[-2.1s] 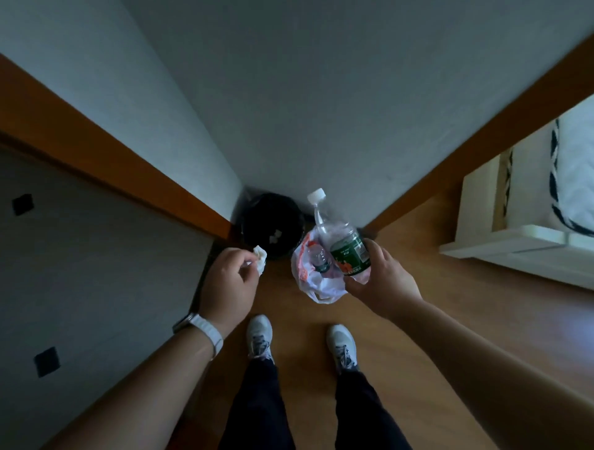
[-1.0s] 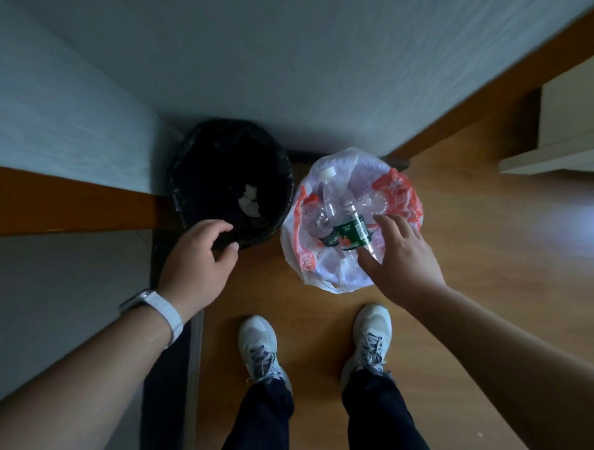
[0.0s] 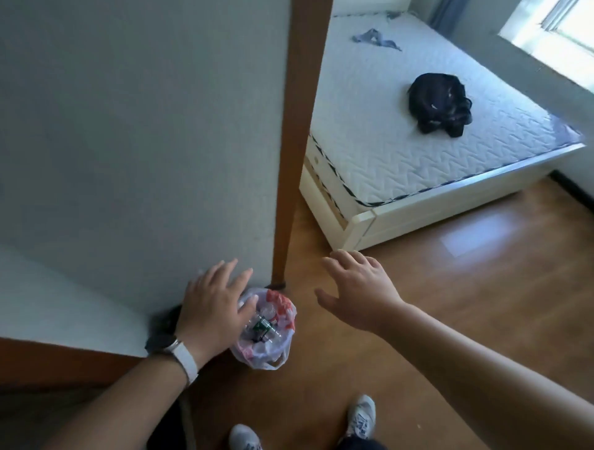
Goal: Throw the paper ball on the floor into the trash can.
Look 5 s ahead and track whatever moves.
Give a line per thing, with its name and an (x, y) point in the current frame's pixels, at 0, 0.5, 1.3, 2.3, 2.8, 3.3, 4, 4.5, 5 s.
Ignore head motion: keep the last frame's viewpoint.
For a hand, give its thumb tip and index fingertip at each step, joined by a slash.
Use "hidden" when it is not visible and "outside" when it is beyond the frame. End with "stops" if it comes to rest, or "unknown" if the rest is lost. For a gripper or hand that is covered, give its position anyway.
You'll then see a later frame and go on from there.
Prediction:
left hand: (252, 298)/(244, 278) (441, 243)/(423, 221) outside outside outside outside outside outside outside
right hand: (314, 290)/(321, 262) (503, 258)/(499, 230) outside outside outside outside outside outside outside

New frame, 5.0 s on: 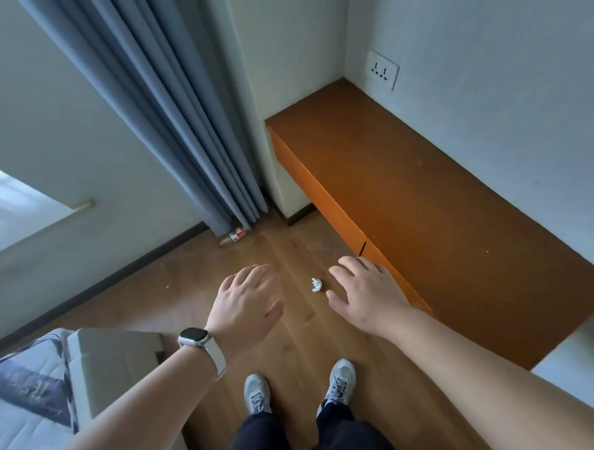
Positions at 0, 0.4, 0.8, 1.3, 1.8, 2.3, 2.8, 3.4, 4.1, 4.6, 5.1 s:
larger crumpled white paper ball: (316, 285) (316, 285) (316, 285) (316, 285) (320, 290) (318, 293) (303, 285) (294, 257) (324, 224) (366, 288) outside
small white paper ball: (352, 282) (352, 282) (352, 282) (352, 282) (349, 287) (342, 291) (331, 290) (338, 263) (385, 252) (439, 383) outside
left hand: (280, 304)/(278, 279) (288, 284)/(288, 265) (300, 287)/(302, 275) (314, 292)/(316, 280) (319, 292)/(321, 286) (317, 294)/(319, 290) (302, 287)/(305, 280) (292, 261)/(299, 249) (319, 229)/(333, 216) (360, 291)/(385, 282) outside
right hand: (330, 290)/(333, 274) (319, 289)/(326, 277) (320, 293)/(327, 287) (340, 291)/(345, 284) (348, 291)/(348, 286) (343, 293)/(342, 291) (330, 294)/(330, 288) (339, 271)/(337, 260) (380, 260)/(380, 240) (425, 399)/(433, 372) outside

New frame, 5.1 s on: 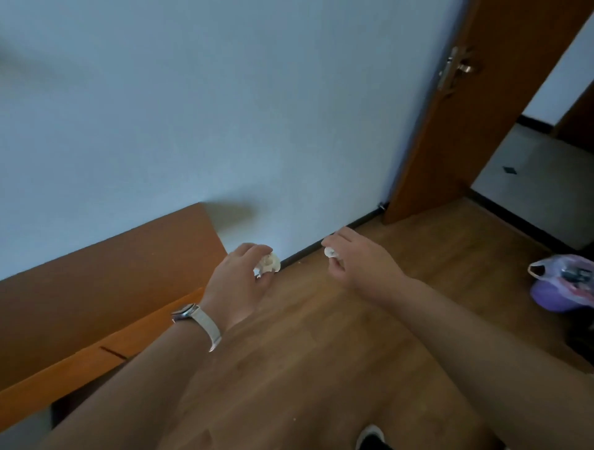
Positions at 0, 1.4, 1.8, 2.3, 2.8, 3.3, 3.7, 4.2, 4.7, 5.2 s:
larger crumpled white paper ball: (267, 265) (505, 162) (513, 144) (556, 128) (591, 115) outside outside outside outside outside
small white paper ball: (330, 252) (569, 177) (567, 160) outside outside outside outside outside outside outside
left hand: (268, 272)/(270, 253) (502, 166)/(510, 158) (511, 147)/(519, 142) (553, 132)/(560, 127) (589, 117)/outside outside outside outside outside outside
right hand: (331, 261)/(324, 249) (565, 181)/(563, 174) (560, 163)/(563, 155) outside outside outside outside outside outside outside

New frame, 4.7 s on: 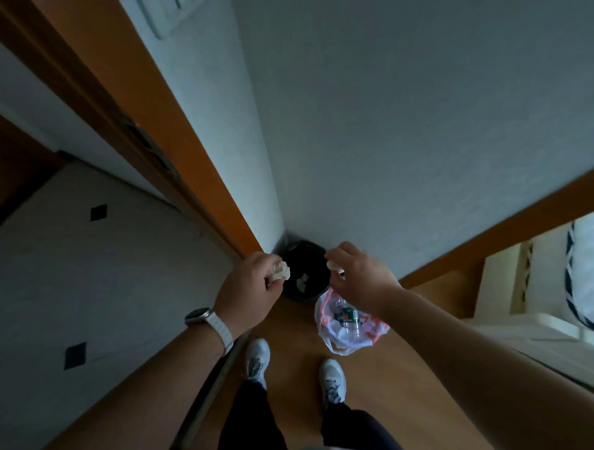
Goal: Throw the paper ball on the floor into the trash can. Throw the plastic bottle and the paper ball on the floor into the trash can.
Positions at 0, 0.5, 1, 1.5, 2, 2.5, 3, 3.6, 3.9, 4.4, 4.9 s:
larger crumpled white paper ball: (279, 272) (284, 259) (291, 275) (303, 265) hidden hidden hidden hidden hidden hidden hidden
small white paper ball: (333, 266) (324, 264) (312, 279) (305, 273) hidden hidden hidden hidden hidden hidden hidden
left hand: (279, 277)/(281, 260) (283, 263)/(284, 254) (291, 277)/(291, 271) (290, 273)/(292, 262) (301, 245)/(308, 231) (365, 266)/(382, 243) outside outside outside outside unknown
right hand: (331, 269)/(324, 256) (323, 263)/(323, 257) (311, 279)/(312, 273) (316, 278)/(321, 272) (327, 259)/(342, 252) (426, 304)/(454, 289) outside unknown

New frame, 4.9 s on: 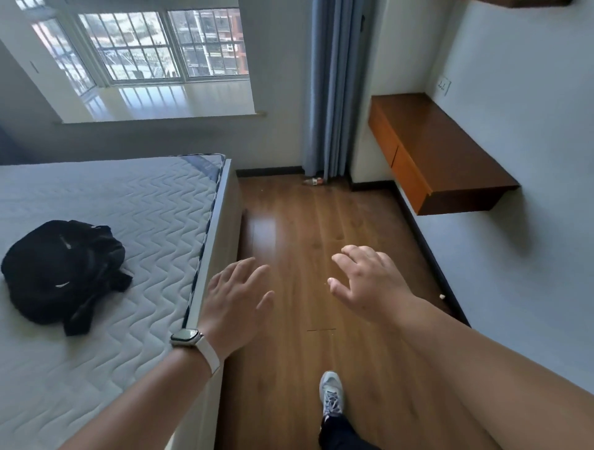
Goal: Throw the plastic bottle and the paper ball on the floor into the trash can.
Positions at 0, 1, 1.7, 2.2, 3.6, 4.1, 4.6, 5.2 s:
clear plastic bottle with red label: (315, 181) (315, 181) (315, 181) (315, 181) (315, 181) (318, 184) (337, 183) (362, 201)
left hand: (269, 294)/(264, 270) (286, 147)/(285, 141) (283, 104)/(284, 98) (300, 88)/(300, 87) (317, 174)/(319, 171) (316, 185)/(319, 179) (333, 184)/(340, 178) (358, 203)/(367, 197)
right hand: (330, 278)/(335, 259) (323, 136)/(329, 137) (309, 91)/(317, 94) (319, 85)/(324, 91) (327, 167)/(332, 167) (332, 177)/(336, 177) (341, 176)/(347, 176) (368, 210)/(377, 212)

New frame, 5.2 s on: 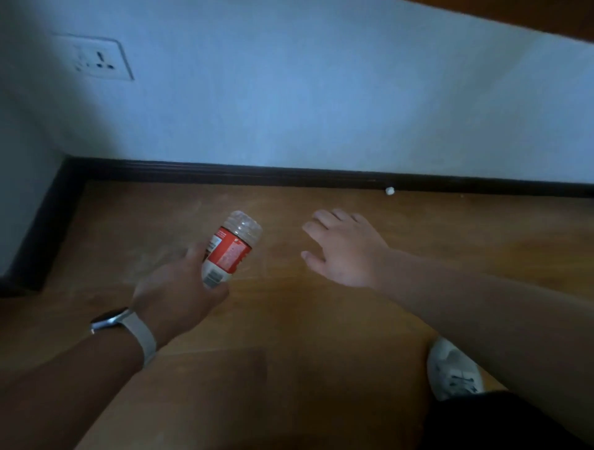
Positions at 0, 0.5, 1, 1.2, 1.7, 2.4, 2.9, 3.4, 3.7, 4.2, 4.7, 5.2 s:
clear plastic bottle with red label: (221, 262) (385, 225) (388, 215) (388, 209) (377, 209) (397, 198) (432, 192) outside outside outside outside hidden
small white paper ball: (390, 190) (390, 190) (390, 190) (390, 190) (397, 192) (407, 194) (469, 210) outside outside hidden hidden hidden
left hand: (230, 281)/(208, 237) (402, 236)/(379, 206) (400, 224)/(385, 200) (399, 216)/(386, 194) (389, 213)/(374, 194) (408, 204)/(396, 183) (448, 199)/(433, 177) outside outside unknown
right hand: (302, 249)/(305, 225) (432, 216)/(428, 204) (424, 208)/(422, 201) (415, 204)/(413, 198) (402, 198)/(393, 188) (415, 195)/(412, 191) (481, 211)/(479, 205) outside outside unknown

